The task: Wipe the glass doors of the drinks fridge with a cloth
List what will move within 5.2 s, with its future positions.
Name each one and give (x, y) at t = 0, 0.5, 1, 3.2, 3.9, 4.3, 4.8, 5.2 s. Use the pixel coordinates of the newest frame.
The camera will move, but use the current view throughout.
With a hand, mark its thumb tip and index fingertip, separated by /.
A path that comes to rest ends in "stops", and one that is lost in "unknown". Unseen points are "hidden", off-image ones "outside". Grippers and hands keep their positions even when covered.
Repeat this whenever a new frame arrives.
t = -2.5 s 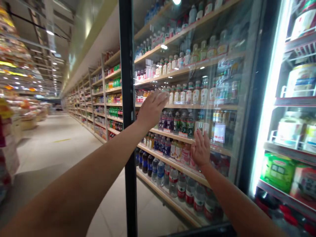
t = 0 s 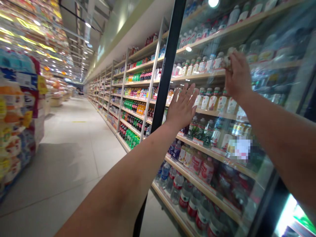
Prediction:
small white cloth: (229, 61) (238, 72) (248, 84) (257, 93) (236, 86) (223, 82) (209, 90) (204, 103)

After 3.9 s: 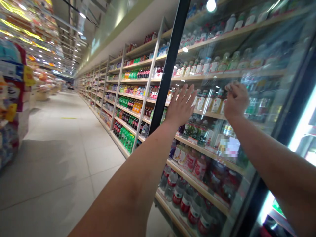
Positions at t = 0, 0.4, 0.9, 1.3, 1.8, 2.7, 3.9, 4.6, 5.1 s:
small white cloth: (229, 90) (218, 85) (206, 92) (200, 103) (210, 99) (199, 117) (184, 140) (183, 150) (189, 165)
black-framed glass fridge door: (219, 116) (219, 117) (218, 112) (219, 113) (222, 109) (220, 108) (221, 112) (222, 111) (223, 113)

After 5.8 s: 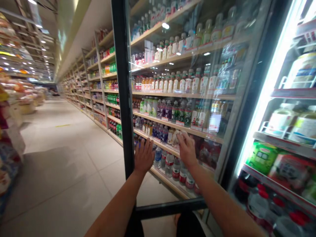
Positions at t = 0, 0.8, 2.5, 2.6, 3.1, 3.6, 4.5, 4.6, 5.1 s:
small white cloth: (180, 136) (195, 133) hidden (216, 151) (194, 150) (178, 151) (169, 168) (170, 168) (177, 164)
black-framed glass fridge door: (188, 92) (182, 95) stops
right hand: (182, 146)/(176, 137) (195, 142)/(193, 132) unknown

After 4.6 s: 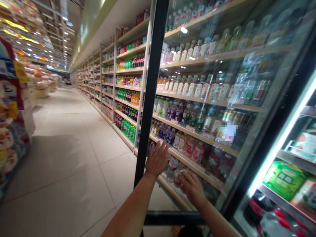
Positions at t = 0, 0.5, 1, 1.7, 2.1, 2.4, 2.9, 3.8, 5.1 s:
small white cloth: (182, 174) (189, 171) (184, 169) (161, 182) (178, 171) (196, 168) (213, 165) (242, 160) (186, 137)
right hand: (185, 179)/(179, 174) (189, 175)/(186, 171) (183, 173)/(179, 168) (160, 184)/(158, 180) (178, 175)/(174, 169) (198, 170)/(194, 164) (213, 167)/(212, 161) (237, 159)/(239, 156) (187, 143)/(185, 136)

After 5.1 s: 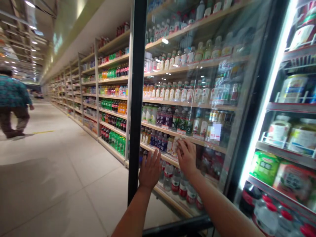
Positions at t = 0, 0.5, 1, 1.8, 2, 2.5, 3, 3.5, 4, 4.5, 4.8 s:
small white cloth: (178, 144) (158, 137) (169, 130) (200, 133) (210, 136) (226, 134) (223, 123) (195, 124) (161, 135) (157, 126) (160, 128)
right hand: (180, 149)/(177, 142) (162, 141)/(157, 133) (173, 135)/(168, 128) (202, 139)/(198, 132) (209, 141)/(207, 133) (225, 136)/(227, 130) (220, 128)/(223, 121) (193, 130)/(192, 122) (164, 141)/(158, 134) (158, 134)/(152, 127) (163, 132)/(156, 126)

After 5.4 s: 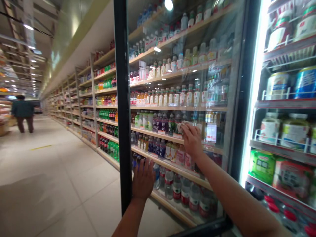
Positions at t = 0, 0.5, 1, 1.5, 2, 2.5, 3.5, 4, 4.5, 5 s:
small white cloth: (183, 126) (195, 138) (216, 131) (205, 129) (186, 127) (164, 125) (154, 121) (157, 119) (164, 128) (173, 114)
left hand: (154, 170)/(153, 161) (153, 170)/(153, 161) (153, 170)/(152, 161) (153, 171)/(152, 160) (153, 171)/(152, 160) (153, 170)/(152, 160) (152, 127)/(156, 119) (156, 126)/(160, 120) (164, 135)/(168, 129) (177, 121)/(179, 115)
right hand: (183, 136)/(177, 129) (197, 143)/(193, 136) (216, 135)/(215, 128) (206, 130)/(205, 123) (187, 134)/(182, 127) (165, 134)/(158, 128) (183, 154)/(182, 144) (184, 155)/(183, 145) (190, 151)/(190, 141) (202, 146)/(205, 136)

